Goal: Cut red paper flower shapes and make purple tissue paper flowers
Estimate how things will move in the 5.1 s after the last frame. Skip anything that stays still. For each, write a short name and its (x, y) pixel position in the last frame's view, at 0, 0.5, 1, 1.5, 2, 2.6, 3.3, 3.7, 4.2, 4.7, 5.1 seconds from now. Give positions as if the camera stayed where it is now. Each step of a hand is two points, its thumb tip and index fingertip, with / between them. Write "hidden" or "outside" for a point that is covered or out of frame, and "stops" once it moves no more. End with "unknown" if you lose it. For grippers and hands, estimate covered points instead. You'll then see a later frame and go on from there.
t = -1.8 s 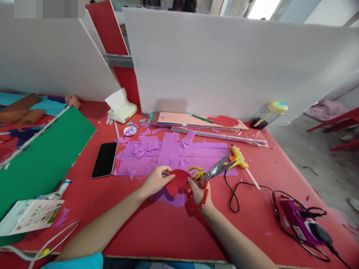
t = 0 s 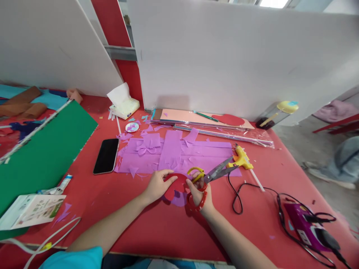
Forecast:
scissors with red and yellow handles: (206, 179) (202, 176) (193, 176) (189, 178) (189, 179) (190, 180) (188, 181) (186, 180) stops
red paper flower cutout: (176, 185) (171, 167) (171, 166) (169, 169) (170, 169) (172, 170) (167, 166) (166, 167) (163, 168) stops
left hand: (177, 176)/(177, 175) (173, 159)/(175, 156) (172, 156)/(173, 152) (171, 159)/(174, 156) (172, 159)/(175, 157) (174, 159)/(176, 156) (169, 158)/(172, 155) (167, 157)/(170, 155) (166, 159)/(170, 158) stops
right hand: (187, 179)/(192, 179) (188, 178)/(190, 177) (185, 189)/(181, 178) (182, 191)/(178, 181) (183, 192)/(178, 182) (186, 184)/(178, 187) (184, 188)/(179, 191) (189, 193)/(177, 189) (185, 196)/(177, 189) (189, 196)/(175, 192) (189, 191)/(174, 194)

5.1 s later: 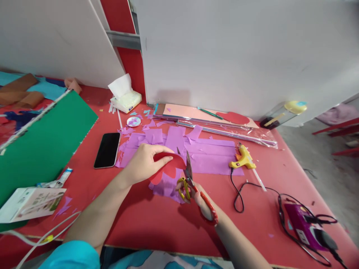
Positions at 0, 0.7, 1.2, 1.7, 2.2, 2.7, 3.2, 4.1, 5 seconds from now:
scissors with red and yellow handles: (189, 180) (190, 180) (189, 181) (189, 181) (189, 181) (190, 181) (190, 180) (188, 178) (191, 168)
red paper flower cutout: (168, 166) (169, 166) (169, 167) (168, 166) (168, 165) (169, 165) (168, 166) (168, 165) (162, 155)
left hand: (172, 157)/(176, 155) (172, 157)/(176, 156) (173, 158)/(176, 156) (171, 157)/(175, 155) (172, 157)/(175, 155) (172, 157)/(174, 155) (172, 157)/(174, 155) (172, 156)/(173, 154) (167, 148)/(169, 145)
right hand: (194, 189)/(177, 191) (196, 194)/(177, 189) (200, 195)/(178, 193) (201, 193)/(181, 196) (203, 193)/(187, 201) (201, 190)/(192, 201) (197, 189)/(190, 201) (189, 189)/(193, 199) (196, 177)/(190, 180)

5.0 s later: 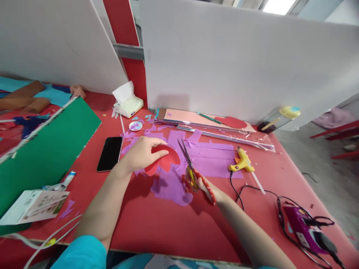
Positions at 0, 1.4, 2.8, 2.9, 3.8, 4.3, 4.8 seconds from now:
scissors with red and yellow handles: (192, 170) (195, 168) hidden (195, 169) (198, 171) (202, 169) (208, 167)
red paper flower cutout: (164, 158) (171, 161) (171, 161) (171, 161) (170, 162) (170, 161) (171, 165)
left hand: (169, 151)/(170, 148) (174, 153)/(175, 149) (175, 152)/(176, 150) (175, 153)/(176, 151) (175, 153)/(175, 149) (175, 153)/(173, 147) (175, 159)/(174, 140)
right hand: (197, 179)/(191, 182) (211, 182)/(194, 182) unknown

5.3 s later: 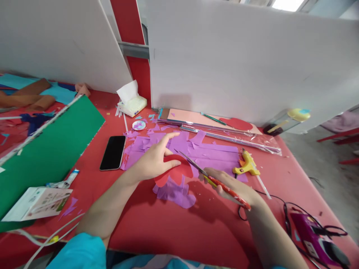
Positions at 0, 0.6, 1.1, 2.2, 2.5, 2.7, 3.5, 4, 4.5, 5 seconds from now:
scissors with red and yellow handles: (208, 171) (202, 174) (202, 173) (202, 174) (204, 176) (207, 174) (215, 165) (223, 167) (214, 168) (206, 174)
red paper flower cutout: (176, 170) (177, 167) (178, 167) (177, 167) (176, 168) (176, 169) (185, 183) (188, 179) (181, 171) (178, 168)
left hand: (180, 162)/(179, 135) (181, 160)/(179, 134) (181, 159)/(179, 134) (181, 160)/(178, 133) (181, 161)/(177, 133) (181, 162)/(177, 133) (190, 177)/(192, 144) (192, 172)/(195, 167) (182, 161)/(180, 165) (180, 158)/(178, 162)

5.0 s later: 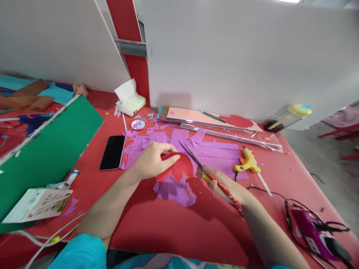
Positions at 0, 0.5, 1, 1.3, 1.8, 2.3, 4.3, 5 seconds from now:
scissors with red and yellow handles: (206, 173) (202, 174) (202, 174) (203, 173) (203, 173) (205, 176) (200, 176) (199, 176)
left hand: (179, 157)/(177, 161) (182, 158)/(181, 161) (181, 157)/(183, 160) (181, 156)/(184, 158) (180, 156)/(182, 159) (179, 158)/(182, 159) (179, 162)/(179, 132) (179, 161)/(179, 132)
right hand: (206, 183)/(203, 182) (204, 184)/(196, 181) unknown

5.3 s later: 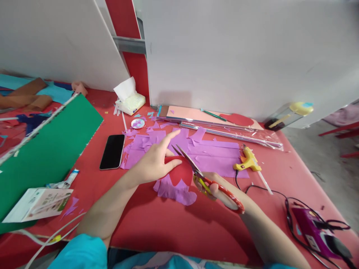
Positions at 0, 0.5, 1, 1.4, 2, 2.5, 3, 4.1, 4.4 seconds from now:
scissors with red and yellow handles: (200, 175) (203, 177) (205, 179) (210, 167) (207, 170) (199, 166) (203, 164) stops
red paper flower cutout: (180, 171) (179, 173) (178, 174) (181, 164) (177, 162) (164, 162) (148, 165) hidden hidden
left hand: (179, 161)/(180, 132) (179, 162)/(180, 133) (178, 165)/(180, 135) (180, 154)/(177, 129) (177, 154)/(177, 155) (167, 154)/(167, 157) (153, 155)/(153, 157) (174, 154)/(172, 144) (178, 159)/(178, 148)
right hand: (202, 181)/(209, 191) (204, 187)/(213, 191) (209, 190)/(214, 193) (211, 174)/(211, 182) (206, 181)/(203, 177) (194, 173)/(201, 170) (197, 171)/(207, 161) (201, 171)/(210, 163) (202, 171)/(209, 163)

